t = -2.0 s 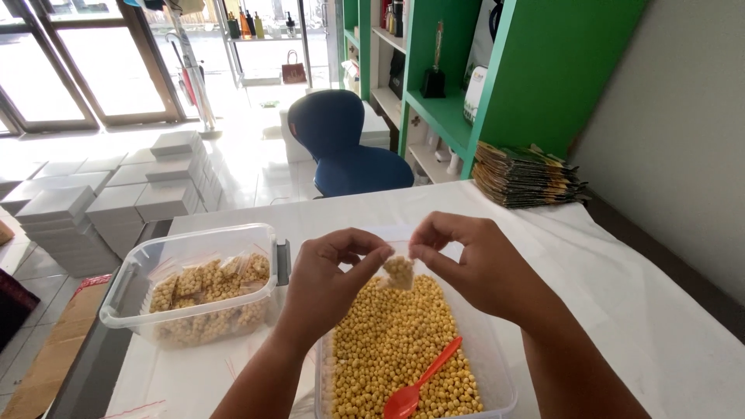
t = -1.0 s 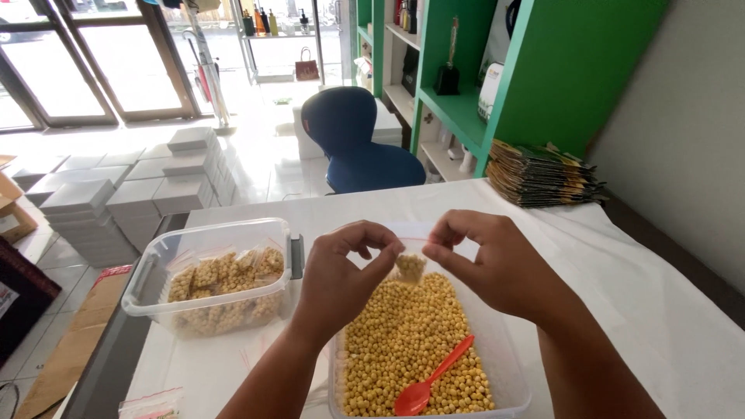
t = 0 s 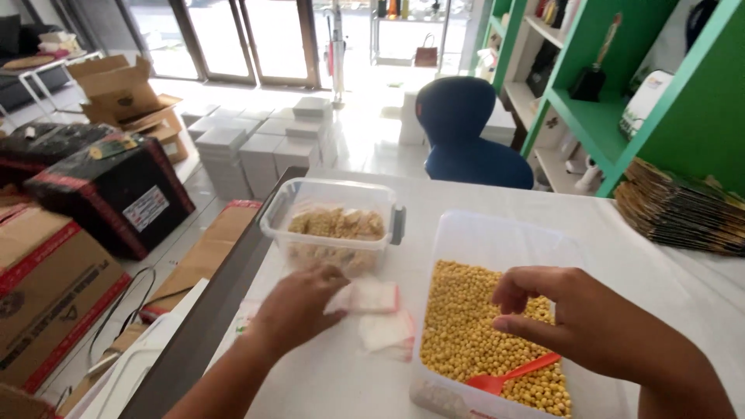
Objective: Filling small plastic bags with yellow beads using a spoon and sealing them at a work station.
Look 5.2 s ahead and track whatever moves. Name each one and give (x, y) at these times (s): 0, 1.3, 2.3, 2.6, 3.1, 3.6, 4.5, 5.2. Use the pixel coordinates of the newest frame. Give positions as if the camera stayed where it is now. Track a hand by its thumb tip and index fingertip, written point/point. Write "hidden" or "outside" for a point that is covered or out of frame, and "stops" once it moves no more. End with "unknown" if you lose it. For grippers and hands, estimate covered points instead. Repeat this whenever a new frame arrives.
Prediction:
small clear zip bag: hidden (502, 240) (518, 253) (517, 252) (518, 256) (521, 250) (526, 251) (522, 259)
left hand: (345, 311)/(348, 285) (496, 235)/(507, 238) (523, 245)/(511, 268) (520, 239)/(511, 259) (520, 258)/(507, 262) (516, 255)/(512, 253) (529, 272)/(537, 240) (535, 277)/(530, 249)
right hand: (491, 323)/(496, 321) (521, 271)/(523, 228) (512, 252)/(518, 265) (514, 251)/(516, 260) (526, 258)/(529, 271) (528, 249)/(524, 245) (524, 250)/(540, 258) (524, 336)/(520, 350)

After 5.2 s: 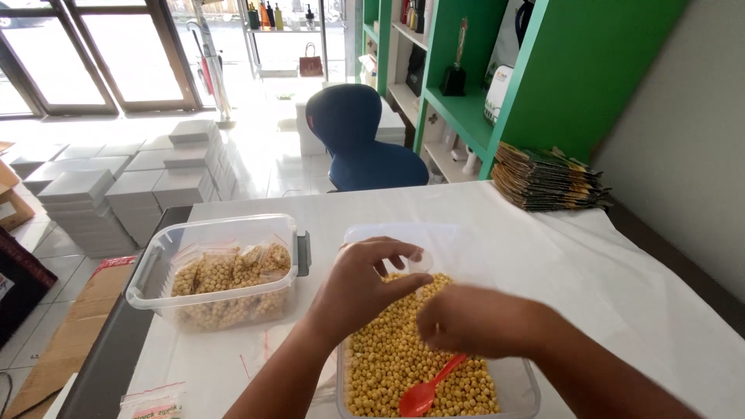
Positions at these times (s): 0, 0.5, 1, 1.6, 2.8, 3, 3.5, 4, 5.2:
red plastic spoon: (433, 382) (403, 331) (408, 365) (483, 280) (421, 366) (439, 337) (479, 263) (473, 264) (442, 327)
small clear zip bag: (417, 268) (414, 262) (410, 257) (410, 285) (402, 255) (406, 269) (408, 282) (410, 285) (389, 255)
left hand: (431, 283)/(422, 256) (428, 275)/(418, 256) (423, 265)/(414, 243) (433, 304)/(425, 275) (419, 263)/(414, 247) (423, 280)/(417, 252) (426, 298)/(419, 267) (428, 301)/(418, 270) (394, 241)/(397, 231)
right hand: (435, 340)/(434, 355) (427, 325)/(431, 337) (411, 365)/(421, 370) (492, 280)/(499, 291) (429, 361)/(432, 369) (447, 329)/(444, 340) (491, 266)/(483, 266) (487, 267)/(479, 269) (442, 323)/(453, 332)

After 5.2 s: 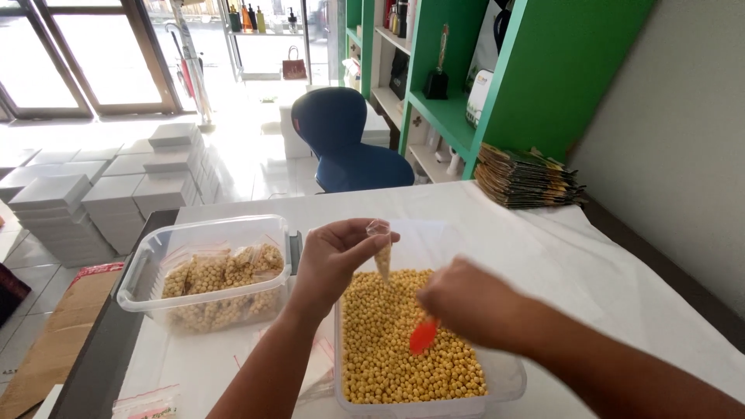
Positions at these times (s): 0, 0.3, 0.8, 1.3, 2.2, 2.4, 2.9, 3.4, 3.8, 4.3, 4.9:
red plastic spoon: (433, 320) (424, 365) (473, 267) (456, 249) (422, 371) stops
small clear zip bag: (382, 251) (387, 257) (400, 279) (400, 276) (404, 270) (404, 265) (413, 266) (403, 264) (357, 241) hidden hidden
left hand: (387, 237)/(388, 228) (399, 249)/(398, 238) (418, 285)/(412, 260) (415, 288)/(407, 261) (403, 257)/(395, 247) (398, 249)/(395, 246) (406, 248)/(405, 248) (395, 246)/(395, 245) (356, 233)/(349, 205) (207, 337)/(224, 338) (235, 325)/(238, 333)
right hand: (434, 315)/(444, 323) (431, 357)/(431, 363) (475, 268)/(478, 274) (463, 252)/(465, 255) (403, 264)/(408, 261) (414, 249)/(413, 248) (418, 249)/(417, 255) (420, 249)/(425, 259) (425, 275)/(414, 248) (418, 355)/(420, 348) (418, 353)/(420, 346)

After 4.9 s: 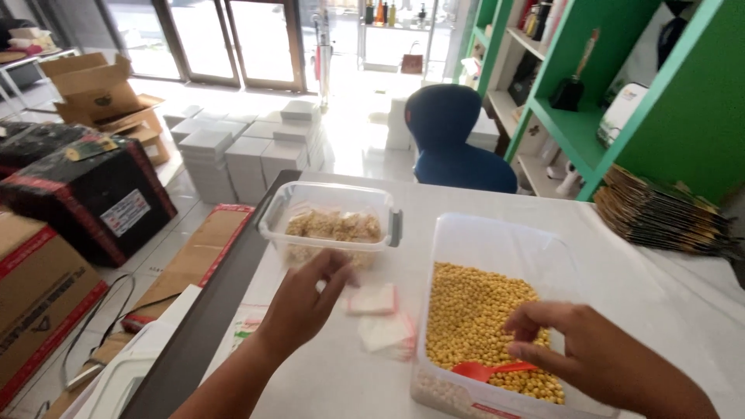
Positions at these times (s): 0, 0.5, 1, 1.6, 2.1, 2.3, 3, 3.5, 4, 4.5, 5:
red plastic spoon: (496, 369) (496, 369) (496, 369) (496, 369) (496, 369) (496, 369) (496, 369) (496, 369) (492, 313) (487, 317) (492, 364)
small clear zip bag: (353, 270) (507, 268) (519, 232) (520, 241) (518, 242) (523, 248) (523, 251) (515, 243) (510, 238) (503, 230) (511, 236)
left hand: (349, 268)/(347, 276) (522, 243)/(548, 187) (521, 230)/(527, 186) (521, 232)/(509, 252) (507, 247)/(497, 256) (522, 252)/(513, 255) (532, 262)/(542, 234) (525, 258)/(522, 235) (523, 248)/(516, 227) (517, 239)/(509, 219) (519, 251)/(518, 221)
right hand: (504, 349)/(506, 344) (522, 261)/(527, 227) (534, 242)/(532, 254) (519, 241)/(520, 251) (530, 242)/(539, 255) (527, 241)/(533, 255) (533, 248)/(541, 261) (533, 312)/(539, 328) (505, 312)/(508, 324) (503, 325)/(489, 328) (500, 363)/(508, 375)

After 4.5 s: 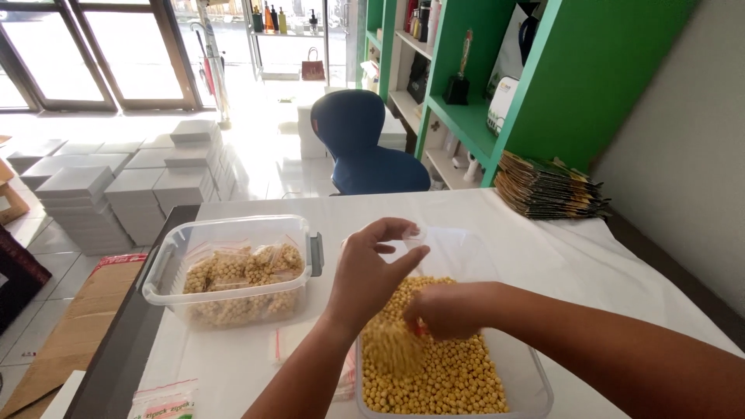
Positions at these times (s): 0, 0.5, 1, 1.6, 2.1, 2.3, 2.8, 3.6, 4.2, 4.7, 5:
red plastic spoon: (417, 327) (428, 379) (434, 365) (476, 318) (494, 257) (494, 256) (482, 288) (481, 305) (494, 262) (491, 254) (501, 250)
small clear zip bag: (413, 241) (422, 246) (420, 254) (421, 265) (424, 276) (426, 276) (420, 253) (421, 272) (426, 279) (429, 278) (426, 263)
left hand: (427, 249)/(417, 229) (432, 260)/(425, 229) (437, 264)/(427, 243) (433, 278)/(430, 249) (440, 294)/(441, 260) (440, 293)/(441, 260) (435, 259)/(428, 241) (434, 284)/(436, 253) (438, 291)/(440, 260) (440, 290)/(440, 259) (437, 270)/(432, 248)
right hand: (433, 331)/(421, 337) (436, 376)/(445, 386) (439, 360)/(446, 372) (483, 313)/(476, 322) (508, 257)/(504, 262) (503, 254)/(499, 256) (496, 280)/(501, 304) (488, 302)/(486, 309) (500, 263)/(493, 263) (500, 257)/(496, 259) (515, 256)/(524, 265)

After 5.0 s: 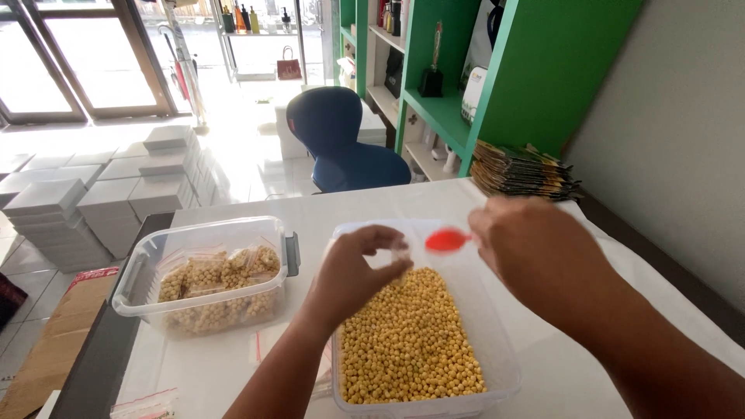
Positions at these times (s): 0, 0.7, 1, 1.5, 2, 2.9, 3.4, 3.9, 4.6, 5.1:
red plastic spoon: (468, 237) (428, 329) (454, 280) (458, 243) (459, 242) (406, 347) stops
small clear zip bag: (398, 255) (394, 245) (396, 264) (396, 265) (398, 267) (400, 262) (405, 255) (404, 259) (400, 257) (347, 225)
left hand: (409, 261)/(404, 240) (403, 255)/(399, 229) (406, 269)/(406, 242) (413, 280)/(411, 248) (412, 280)/(411, 249) (408, 257)/(390, 245) (394, 238)/(391, 237) (397, 240)/(394, 243) (386, 238)/(388, 234) (352, 229)/(352, 225)
right hand: (483, 243)/(492, 251) (429, 324)/(426, 326) (461, 278)/(459, 283) (470, 244)/(465, 245) (473, 243)/(467, 242) (387, 273)/(391, 247) (416, 237)/(416, 242) (408, 243)/(410, 249) (418, 239)/(420, 246) (425, 278)/(419, 249)

